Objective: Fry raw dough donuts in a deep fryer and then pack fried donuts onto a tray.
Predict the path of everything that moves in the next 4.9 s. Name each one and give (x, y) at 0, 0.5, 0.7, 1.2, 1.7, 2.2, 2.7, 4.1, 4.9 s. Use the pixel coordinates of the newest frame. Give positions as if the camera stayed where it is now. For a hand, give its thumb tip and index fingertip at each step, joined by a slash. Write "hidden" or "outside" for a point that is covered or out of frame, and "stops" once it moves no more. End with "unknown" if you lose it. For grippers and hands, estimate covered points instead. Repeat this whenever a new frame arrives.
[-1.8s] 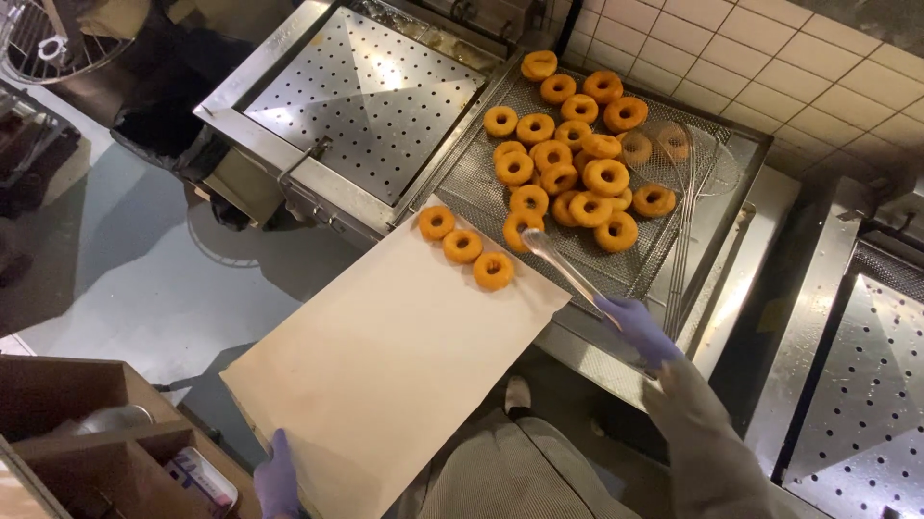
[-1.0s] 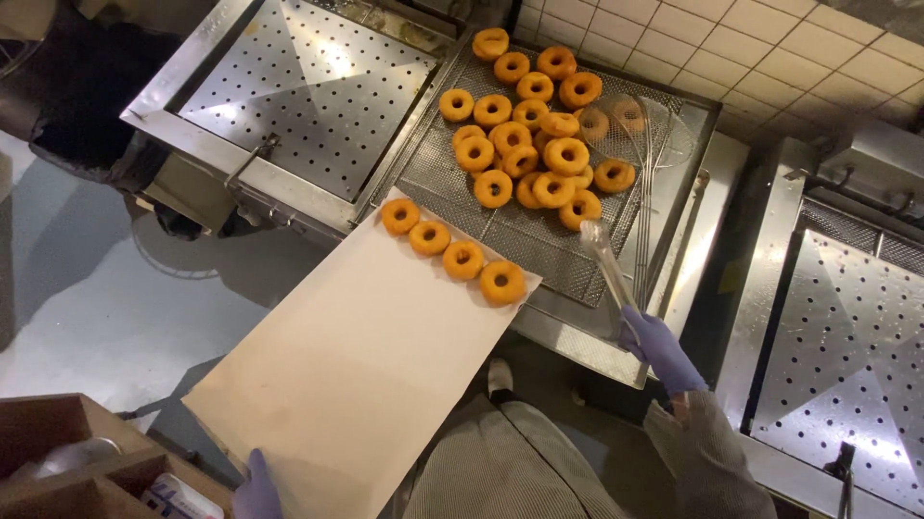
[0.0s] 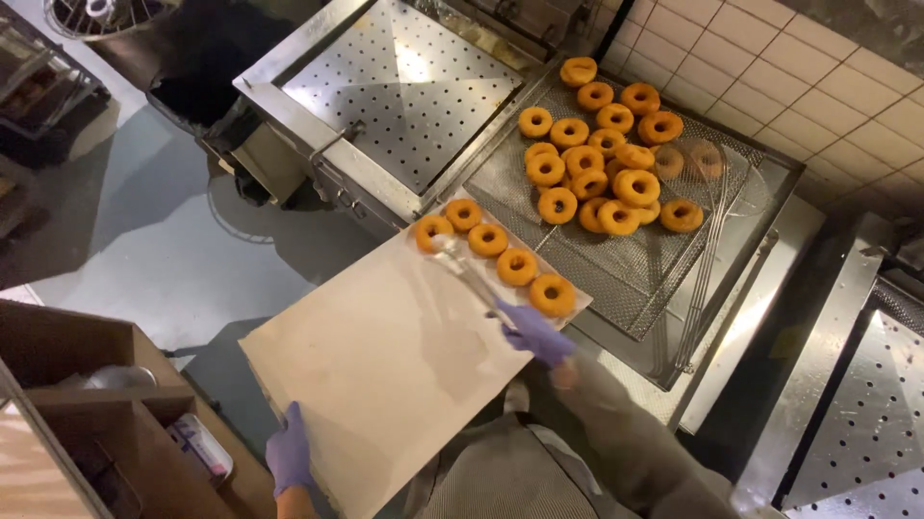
metal tongs: (474, 281) (571, 244) (550, 277) (541, 267) (554, 204) (531, 336) (564, 223) (627, 303) (565, 199)
fried ring donut: (557, 205) (552, 194) (512, 222) (456, 267) stops
fried ring donut: (544, 169) (544, 169) (544, 169) (544, 169) (538, 161) (486, 297) stops
fried ring donut: hidden hidden (549, 188) (549, 188) (549, 188) (549, 188) (545, 188) (518, 327) (518, 327)
fried ring donut: (619, 218) (619, 218) (619, 218) (619, 218) (619, 218) (619, 218) (619, 218) (582, 246) (398, 262)
right hand: (501, 299)/(491, 317) (582, 266)/(574, 282) (576, 307)/(564, 327) (555, 305)/(546, 311) (563, 221)/(552, 237) (582, 371)/(567, 380) (578, 241)/(569, 256) (652, 336)/(650, 363) (574, 209)/(567, 228)

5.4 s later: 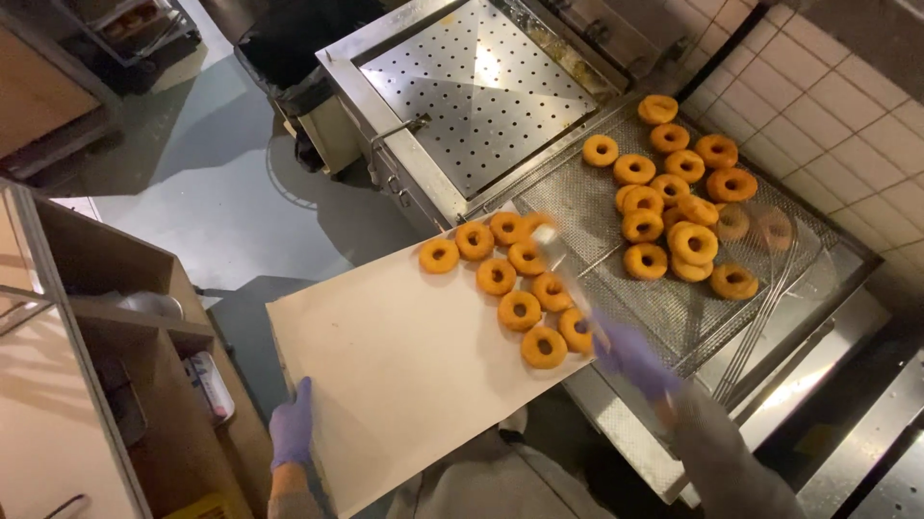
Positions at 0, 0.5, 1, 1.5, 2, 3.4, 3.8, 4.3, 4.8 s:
metal tongs: (569, 281) (607, 340) (647, 342) (604, 365) (711, 336) (688, 385) (586, 416) (471, 334) (650, 304)
fried ring donut: (539, 228) (462, 292) stops
fried ring donut: (645, 261) (645, 261) (630, 278) (488, 326) stops
fried ring donut: (693, 242) (693, 242) (693, 242) (693, 242) (710, 258) (509, 365) stops
fried ring donut: (692, 268) (692, 268) (692, 268) (692, 268) (692, 268) (666, 308) (525, 357) (407, 270) (407, 270)
left hand: (307, 383)/(304, 408) (314, 382)/(307, 393) (309, 380)/(301, 407) (307, 385)/(301, 414) (313, 384)/(309, 412) (315, 398)/(312, 424) (319, 394)/(318, 413) (324, 383)/(324, 405) (314, 386)/(315, 416)
right hand: (592, 319)/(585, 338) (618, 381)/(610, 376) (664, 382)/(647, 398) (631, 411)/(618, 425) (721, 365)/(697, 377) (710, 424)/(690, 436) (632, 454)/(621, 470) (500, 377)/(488, 389) (658, 325)/(637, 337)

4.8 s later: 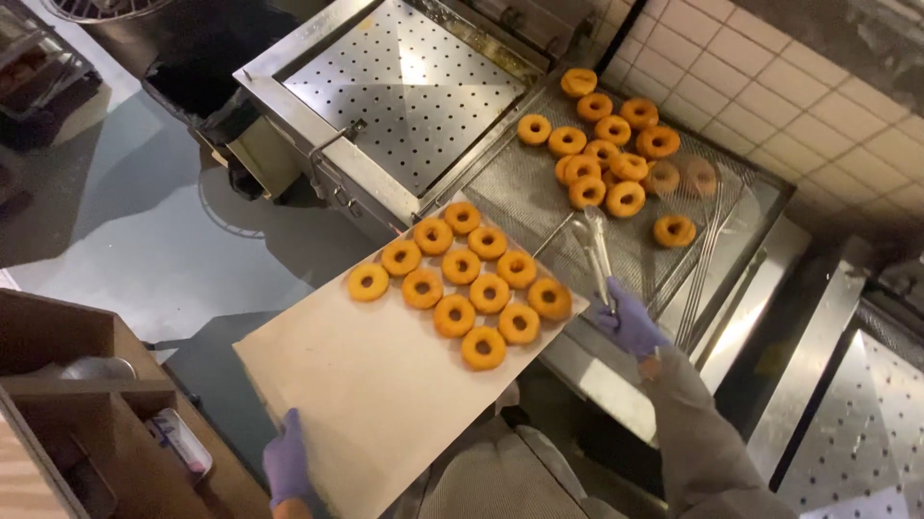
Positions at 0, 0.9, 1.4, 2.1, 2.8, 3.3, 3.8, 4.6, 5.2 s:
paper-lined tray: (404, 358) (408, 342) (409, 341) (410, 335) (412, 343) (411, 349) (412, 337) (405, 350) (412, 337)
metal tongs: (599, 259) (427, 343) (580, 221) (467, 374) (561, 227) (577, 202) (524, 383) (604, 257) (435, 271)
fried ring donut: (586, 192) (380, 310) (378, 299) stops
fried ring donut: (582, 170) (582, 170) (573, 166) (404, 332) stops
fried ring donut: (564, 169) (564, 169) (564, 169) (564, 169) (564, 169) (542, 163) (452, 355) (449, 363) (449, 363)
fried ring donut: (625, 199) (625, 199) (625, 199) (625, 199) (625, 199) (625, 199) (625, 199) (575, 203) (322, 296)
left hand: (292, 410)/(299, 440) (291, 407)/(296, 428) (292, 403)/(296, 423) (291, 402)/(301, 423) (300, 406)/(303, 426) (298, 414)/(304, 435) (305, 406)/(314, 426) (290, 421)/(292, 426) (301, 405)/(309, 421)
right hand: (610, 278)/(594, 293) (465, 380)/(463, 393) (591, 236)/(575, 255) (505, 387)/(505, 414) (574, 266)/(566, 271) (593, 223)/(589, 245) (578, 392)/(580, 415) (622, 294)/(615, 318) (469, 290)/(478, 312)

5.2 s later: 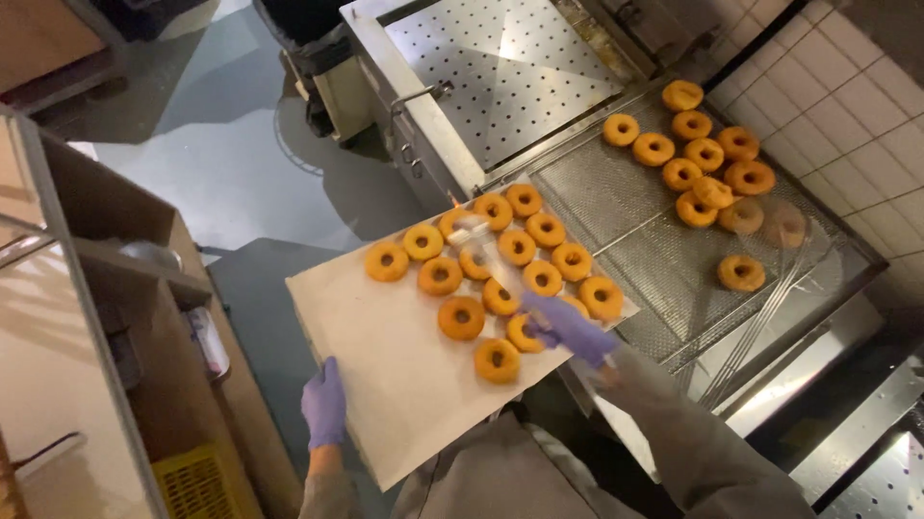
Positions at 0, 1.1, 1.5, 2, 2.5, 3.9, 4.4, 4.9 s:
metal tongs: (498, 268) (496, 317) (468, 311) (664, 191) (540, 313) (578, 383) (675, 303) (730, 230)
fried ring donut: (621, 130) (434, 283) (399, 295) stops
fried ring donut: (653, 148) (653, 148) (653, 148) (659, 155) (489, 281) (423, 336) stops
fried ring donut: (741, 272) (741, 272) (741, 272) (741, 272) (741, 272) (525, 324) (450, 382) (450, 382)
left hand: (333, 360)/(334, 377) (330, 369)/(330, 380) (325, 363)/(326, 375) (322, 372)/(319, 389) (336, 359)/(337, 377) (339, 359)/(350, 377) (332, 359)/(330, 365) (329, 359)/(330, 370)
right hand: (528, 296)/(530, 320) (553, 349)/(547, 365) (527, 350)/(520, 359) (666, 202)/(651, 215) (586, 347)/(584, 369) (626, 413)/(620, 436) (691, 327)/(664, 338) (739, 246)/(715, 257)

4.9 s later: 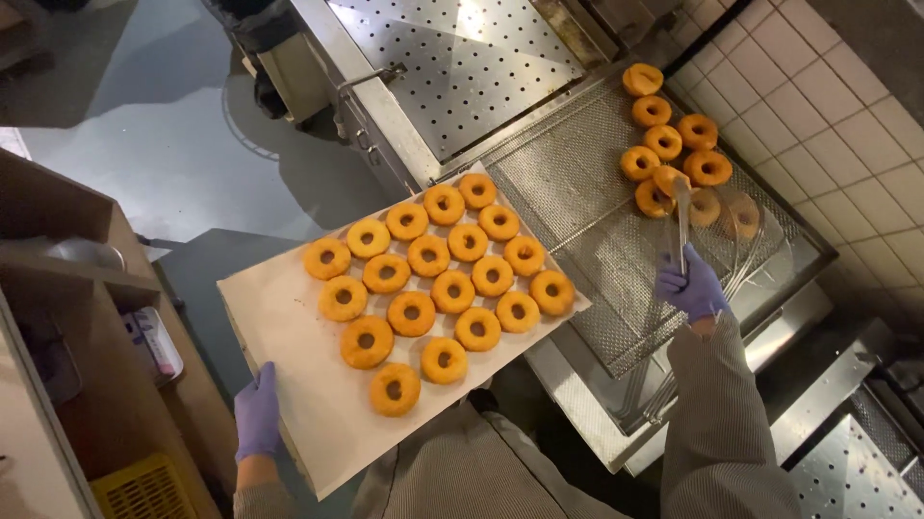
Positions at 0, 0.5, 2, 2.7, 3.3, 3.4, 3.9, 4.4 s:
paper-lined tray: (400, 320) (414, 316) (418, 316) (409, 322) (410, 314) (412, 304) (401, 312) (399, 323)
metal tongs: (681, 228) (500, 289) (449, 320) (630, 209) (537, 255) (465, 318) (497, 269) (662, 174)
fried ring donut: (670, 182) (442, 248) (276, 285) stops
fried ring donut: (654, 199) (654, 199) (379, 283) (298, 329) stops
fried ring donut: (640, 163) (640, 163) (640, 163) (640, 158) (490, 215) (400, 303) (322, 375) (322, 375)
left hand: (269, 366)/(273, 375) (273, 363)/(279, 371) (281, 377)/(288, 361) (284, 389)/(288, 371) (276, 373)/(287, 371) (276, 370)/(286, 368) (272, 370)/(284, 373) (267, 386)/(278, 387)
right hand: (690, 244)/(666, 255) (548, 345)/(538, 354) (504, 365)/(496, 366) (634, 220)/(612, 238) (577, 293)/(567, 311) (519, 345)/(515, 366) (539, 310)/(526, 315) (666, 182)/(651, 195)

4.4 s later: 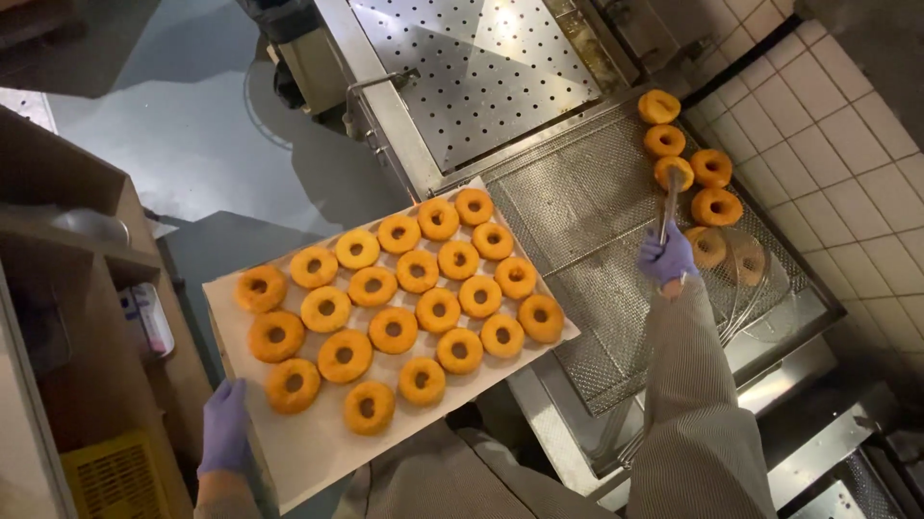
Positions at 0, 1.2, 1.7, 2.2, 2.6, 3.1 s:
paper-lined tray: (384, 332) (386, 318) (380, 321) (359, 285) (243, 91) outside
metal tongs: (668, 209) (604, 410) (609, 397) hidden hidden hidden
fried ring donut: (673, 173) (359, 406) stops
left hand: (243, 383)/(254, 384) (264, 376)/(268, 376) (261, 384)/(273, 363) (208, 329)/(228, 288) (77, 175)/(92, 142) outside/(3, 38)
right hand: (672, 218)/(654, 230) (589, 460)/(611, 464) (566, 418)/(596, 427) (463, 338)/(464, 325) (363, 139)/(365, 129) outside

